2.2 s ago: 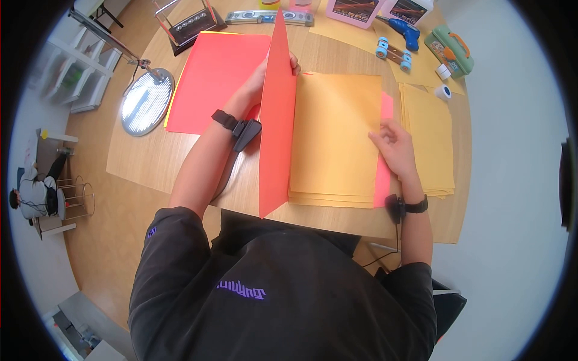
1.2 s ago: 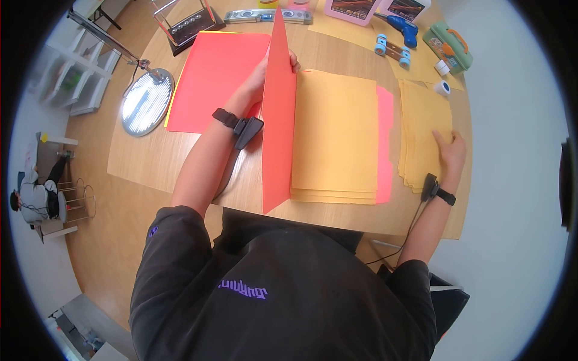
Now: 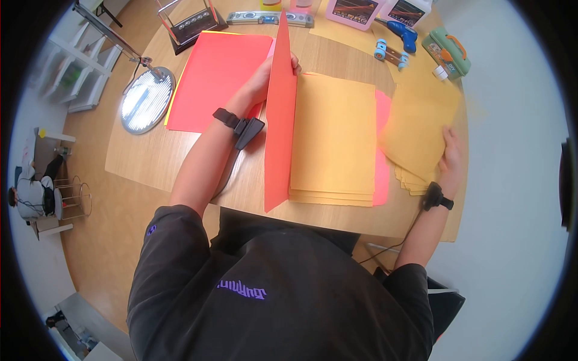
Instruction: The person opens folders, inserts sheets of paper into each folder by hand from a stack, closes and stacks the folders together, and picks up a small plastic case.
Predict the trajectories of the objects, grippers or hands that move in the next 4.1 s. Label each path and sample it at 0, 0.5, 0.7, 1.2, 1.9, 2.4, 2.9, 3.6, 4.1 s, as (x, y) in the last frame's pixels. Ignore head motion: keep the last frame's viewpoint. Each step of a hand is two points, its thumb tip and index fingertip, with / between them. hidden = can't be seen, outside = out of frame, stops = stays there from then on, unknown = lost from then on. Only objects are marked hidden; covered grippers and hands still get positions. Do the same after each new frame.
red file folder: (287, 130) (287, 130) (286, 131) (287, 130) (287, 131) (286, 132) (319, 135) (338, 141) (338, 141)
tan paper sheet: (419, 123) (384, 120) (401, 118) (390, 125) (346, 134) (336, 138) (351, 140) hidden hidden
left hand: (290, 56)/(295, 66) (290, 56)/(296, 67) (291, 56)/(296, 67) (290, 56)/(295, 66) (290, 56)/(296, 67) (291, 57)/(297, 67) (304, 72)/(308, 65) (312, 77)/(317, 70) (214, 94)/(198, 64)
right hand: (447, 126)/(442, 123) (413, 119)/(408, 115) (420, 118)/(412, 111) (413, 120)/(416, 117) (382, 134)/(383, 117) (370, 135)/(372, 122) (390, 127)/(394, 122) (434, 123)/(438, 124) (434, 135)/(451, 132)

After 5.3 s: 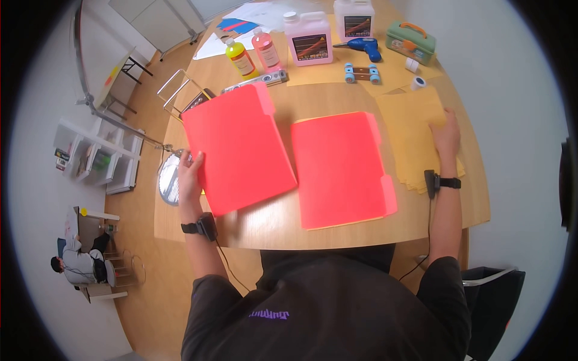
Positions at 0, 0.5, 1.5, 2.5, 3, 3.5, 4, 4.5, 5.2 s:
red file folder: (240, 147) (309, 171) (313, 172) (315, 170) (309, 173) (302, 175) (298, 177) (292, 178) (287, 179)
tan paper sheet: (415, 133) (416, 130) (416, 133) (416, 133) (417, 114) (402, 123) (370, 146) (352, 163) (331, 170)
left hand: (200, 152)/(198, 145) (273, 162)/(263, 150) (304, 142)/(296, 121) (266, 119)/(276, 125) stops
right hand: (433, 124)/(446, 109) (437, 120)/(447, 113) (433, 124)/(441, 118) (433, 123)/(442, 115) (442, 108)/(445, 106) (424, 112)/(426, 110) (391, 124)/(393, 118) (375, 138)/(375, 135) (365, 146)/(360, 147)

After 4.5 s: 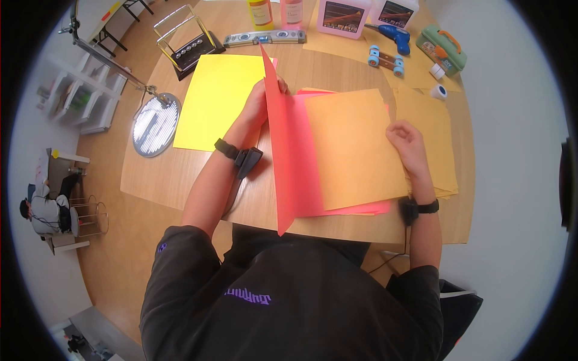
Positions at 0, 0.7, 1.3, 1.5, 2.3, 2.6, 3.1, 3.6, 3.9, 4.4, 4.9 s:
red file folder: (294, 153) (287, 153) (286, 153) (282, 153) stops
tan paper sheet: (356, 150) (333, 152) (333, 155) (331, 158) (328, 155) (328, 155) (328, 155) (328, 155) (328, 155) hidden hidden
tan paper sheet: (432, 140) (432, 140) (432, 140) (426, 140) (423, 136) (432, 120) (414, 113) (410, 122) (369, 136) (338, 149) (330, 154)
right hand: (388, 132)/(388, 128) (379, 139)/(372, 138) (429, 136)/(449, 131) (432, 136)/(450, 129) (453, 128)/(458, 126) (461, 127)/(460, 123) (436, 118)/(430, 114) (431, 122)/(425, 116) (398, 130)/(394, 118) (369, 144)/(370, 130) (369, 146)/(373, 138)

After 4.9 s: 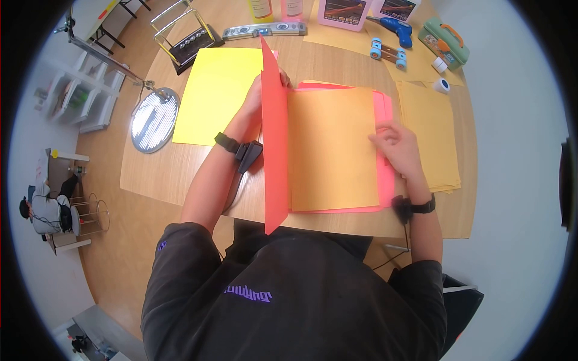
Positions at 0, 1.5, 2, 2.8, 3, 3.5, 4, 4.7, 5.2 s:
tan paper sheet: (430, 132) (430, 132) (430, 132) (432, 135) (433, 137) (432, 135) (436, 135) (409, 136) (410, 136)
right hand: (371, 139)/(376, 131) (425, 128)/(444, 130) (426, 127)/(448, 121) (428, 128)/(446, 126) (427, 129)/(444, 127) (428, 129)/(448, 120) (434, 131)/(453, 123) (437, 126)/(450, 119) (416, 139)/(431, 121)

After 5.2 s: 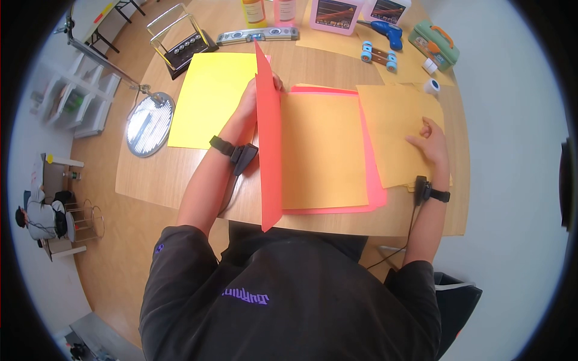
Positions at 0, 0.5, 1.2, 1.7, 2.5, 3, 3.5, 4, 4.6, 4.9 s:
tan paper sheet: (401, 134) (399, 133) (377, 148) (367, 148) (325, 149) stops
tan paper sheet: hidden hidden hidden (415, 129) (415, 129) (415, 129) (415, 129) (418, 134) (412, 142) (410, 149)
right hand: (408, 139)/(422, 120) (422, 122)/(427, 120) (405, 126)/(398, 127) (400, 139)/(400, 144) (368, 143)/(375, 155) (412, 122)/(424, 123) (412, 129)/(431, 131) (418, 130)/(441, 115) (433, 127)/(444, 117) (430, 136)/(430, 126)

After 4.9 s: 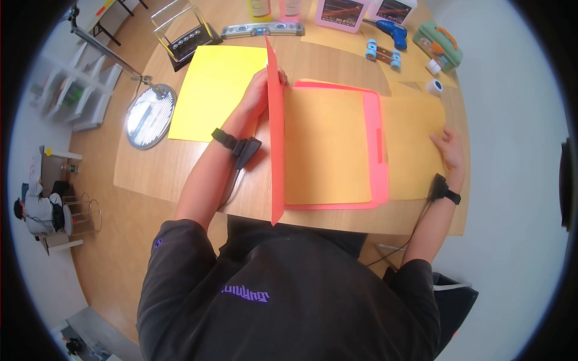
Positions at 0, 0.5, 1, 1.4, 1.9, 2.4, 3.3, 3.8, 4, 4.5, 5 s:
tan paper sheet: (415, 147) (428, 122) (357, 136) (337, 141) (331, 145) (326, 145) stops
right hand: (432, 136)/(432, 126) (445, 119)/(444, 112) (387, 123)/(387, 111) (377, 134)/(376, 118) (375, 134)/(372, 126) (412, 122)/(420, 115) (420, 126)/(434, 121) (420, 130)/(436, 132) (422, 128)/(435, 129) (429, 130)/(443, 125) (449, 120)/(452, 114)

